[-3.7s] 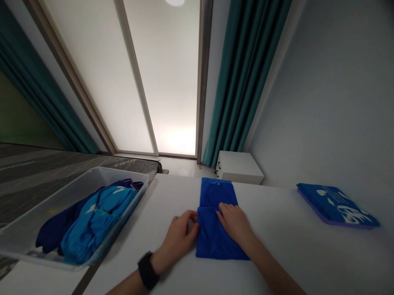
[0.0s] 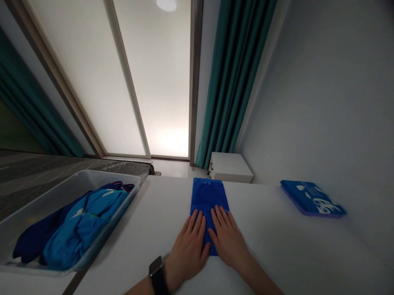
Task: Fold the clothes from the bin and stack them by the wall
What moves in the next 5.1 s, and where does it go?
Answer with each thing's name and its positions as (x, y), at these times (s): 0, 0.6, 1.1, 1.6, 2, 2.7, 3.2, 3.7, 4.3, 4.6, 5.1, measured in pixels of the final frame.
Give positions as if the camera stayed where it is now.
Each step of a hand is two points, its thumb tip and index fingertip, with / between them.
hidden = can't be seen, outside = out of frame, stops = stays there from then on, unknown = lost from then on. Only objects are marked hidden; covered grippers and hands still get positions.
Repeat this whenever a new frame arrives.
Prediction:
royal blue T-shirt with white and yellow lettering: (210, 216) (210, 216) (210, 239) (210, 249) stops
left hand: (208, 244)/(209, 219) (200, 241)/(204, 215) (200, 275)/(204, 240) (189, 255)/(196, 231) (195, 243)/(203, 227) (194, 245)/(202, 226) (217, 288)/(224, 248) unknown
right hand: (208, 229)/(210, 211) (209, 231)/(213, 211) (209, 257)/(215, 230) (220, 254)/(222, 228) (189, 280)/(197, 241) (198, 270)/(207, 238) (219, 268)/(224, 240) (219, 269)/(225, 240) (225, 270)/(233, 242) (209, 261)/(211, 233) (211, 268)/(220, 238)

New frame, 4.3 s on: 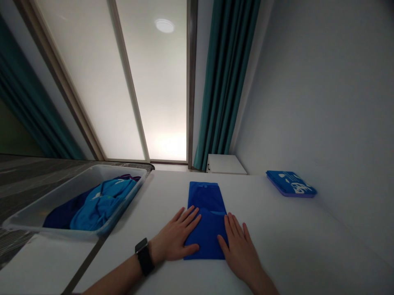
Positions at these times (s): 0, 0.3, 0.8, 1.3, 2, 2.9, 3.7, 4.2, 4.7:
royal blue T-shirt with white and yellow lettering: (207, 219) (207, 218) (208, 218) (208, 219) (207, 218) (204, 210) stops
left hand: (199, 248)/(204, 216) (197, 246)/(203, 215) (198, 247)/(204, 216) (196, 262)/(193, 256) (190, 248)/(198, 248) (193, 189)/(193, 189) (185, 221)/(190, 206) (185, 220)/(190, 216) (185, 220)/(190, 217)
right hand: (218, 234)/(225, 216) (205, 226)/(206, 208) (207, 233)/(214, 213) (212, 260)/(209, 255) (236, 254)/(223, 249) (219, 197)/(217, 200) (217, 195)/(214, 195) (219, 196)/(216, 193) (220, 204)/(220, 195)

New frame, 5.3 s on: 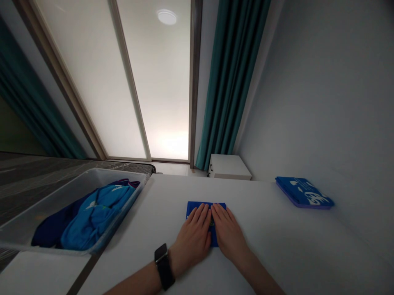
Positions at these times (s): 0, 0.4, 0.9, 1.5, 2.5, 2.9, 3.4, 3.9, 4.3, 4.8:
royal blue T-shirt with white and yellow lettering: (209, 223) (207, 223) (206, 221) (208, 232) (208, 232) (210, 230) stops
left hand: (208, 233)/(212, 212) (207, 230)/(206, 208) (194, 209)/(201, 197) (196, 220)/(203, 209) (185, 214)/(188, 215) (185, 210)/(191, 206) (198, 227)/(202, 212) (209, 240)/(206, 213) (208, 245)/(206, 214) (182, 209)/(184, 199)
right hand: (219, 223)/(211, 208) (212, 223)/(209, 207) (219, 222)/(216, 211) (210, 252)/(207, 257) (209, 236)/(201, 221) (219, 225)/(213, 214) (222, 256)/(221, 236) (207, 225)/(206, 209) (204, 234)/(207, 211) (232, 208)/(228, 199)

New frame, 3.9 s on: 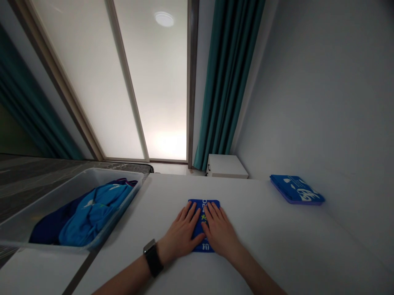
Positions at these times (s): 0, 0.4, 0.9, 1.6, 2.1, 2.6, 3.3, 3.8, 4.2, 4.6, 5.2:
left hand: (204, 236)/(202, 210) (204, 240)/(202, 211) (178, 206)/(181, 196) (199, 253)/(206, 221) (185, 250)/(189, 239) (186, 249)/(190, 247) (195, 220)/(201, 208) (206, 226)/(203, 206) (210, 231)/(203, 205) (210, 233)/(203, 204) (209, 230)/(202, 201)
right hand: (203, 222)/(203, 206) (200, 230)/(203, 208) (228, 205)/(224, 196) (204, 218)/(204, 202) (210, 226)/(208, 218) (226, 247)/(223, 249) (221, 218)/(214, 213) (207, 215)/(208, 201) (220, 208)/(221, 198) (219, 203)/(220, 199) unknown

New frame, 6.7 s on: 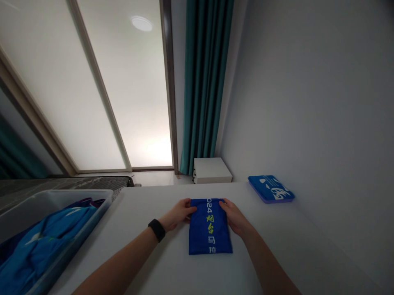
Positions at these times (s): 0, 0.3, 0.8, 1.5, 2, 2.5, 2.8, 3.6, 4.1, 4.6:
royal blue T-shirt with white and yellow lettering: (209, 225) (239, 225) (275, 230) (276, 220) (276, 186) (266, 185) (267, 185) (269, 184) stops
left hand: (202, 209)/(199, 207) (230, 208)/(224, 206) (264, 210)/(257, 209) (267, 200)/(261, 202) (264, 176)/(260, 175) (257, 175)/(253, 176) (257, 175)/(254, 176) (254, 173)/(252, 173) (248, 172)/(249, 173) (249, 173)/(250, 174)
right hand: (218, 201)/(216, 202) (244, 202)/(242, 202) (282, 208)/(277, 210) (287, 215)/(278, 210) (280, 181)/(280, 179) (272, 179)/(273, 177) (283, 189)/(282, 184) (291, 192)/(287, 191) (292, 192)/(288, 190) (267, 190)/(268, 188)

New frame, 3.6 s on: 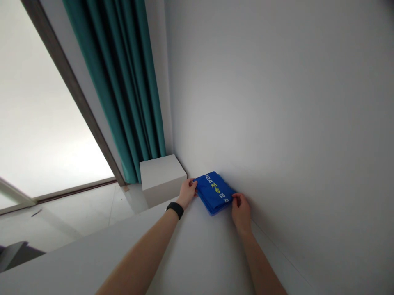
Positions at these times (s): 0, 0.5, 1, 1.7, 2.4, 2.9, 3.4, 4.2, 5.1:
left hand: (199, 181)/(198, 180) (192, 180)/(195, 181) (195, 181)/(196, 181) (196, 181)/(196, 182) (217, 199)/(210, 183) (205, 202)/(202, 186) (206, 207)/(204, 189) (204, 205)/(205, 189) (207, 217)/(218, 203)
right hand: (235, 198)/(231, 196) (236, 198)/(232, 195) (212, 205)/(213, 201) (217, 212)/(214, 214) (212, 184)/(209, 177) (229, 188)/(225, 186) (218, 183)/(219, 181) (222, 179)/(219, 176) (222, 195)/(232, 189)

